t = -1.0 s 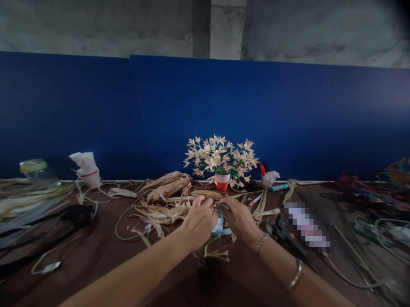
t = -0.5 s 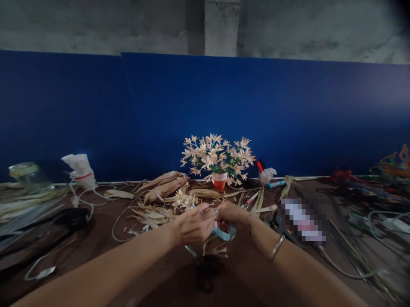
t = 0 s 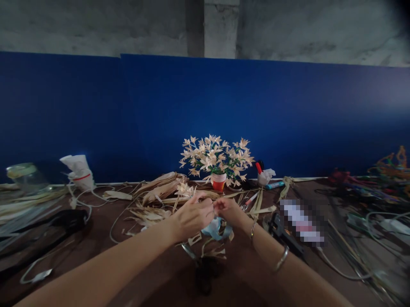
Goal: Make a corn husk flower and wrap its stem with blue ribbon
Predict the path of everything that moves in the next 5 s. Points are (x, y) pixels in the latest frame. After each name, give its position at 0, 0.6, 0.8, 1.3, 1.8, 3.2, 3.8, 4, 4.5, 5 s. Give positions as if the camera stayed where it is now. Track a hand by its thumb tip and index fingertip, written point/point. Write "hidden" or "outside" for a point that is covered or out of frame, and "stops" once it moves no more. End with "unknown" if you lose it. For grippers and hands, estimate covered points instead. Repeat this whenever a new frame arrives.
corn husk flower sprig: (187, 193) (189, 189) (214, 178) (210, 191) (209, 189) (209, 192) (209, 186) (209, 185) (206, 188) (216, 185)
light blue ribbon: (217, 229) (214, 226) (215, 224) (212, 226) (212, 228) (208, 240) (209, 241) (211, 242) (209, 245) (211, 236)
left hand: (209, 215)/(210, 218) (213, 209)/(214, 209) (209, 210)/(217, 203) (211, 212)/(211, 210) (211, 206)/(213, 210) (210, 199)/(207, 199) (211, 198)/(207, 198) (209, 196)/(206, 197) (210, 197)/(205, 199) (209, 196)/(205, 193)
right hand: (217, 213)/(214, 210) (218, 211)/(214, 211) (216, 208)/(216, 209) (217, 214)/(214, 216) (216, 215)/(215, 218) (210, 225)/(213, 223) (209, 226)/(212, 224) (209, 226)/(212, 226) (207, 228)/(210, 227) (214, 217)/(216, 217)

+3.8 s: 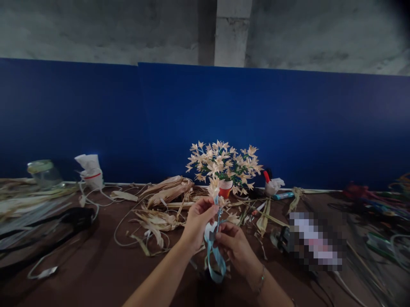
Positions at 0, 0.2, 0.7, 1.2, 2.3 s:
light blue ribbon: (214, 252) (216, 254) (214, 256) (216, 247) (218, 244)
left hand: (218, 206)/(214, 205) (216, 203)/(213, 204) (217, 204)/(211, 206) (216, 204)/(212, 200) (210, 203)/(208, 201)
right hand: (215, 235)/(218, 234) (215, 235)/(218, 235) (213, 237)/(216, 237) (220, 226)/(222, 226) (222, 227)/(223, 227)

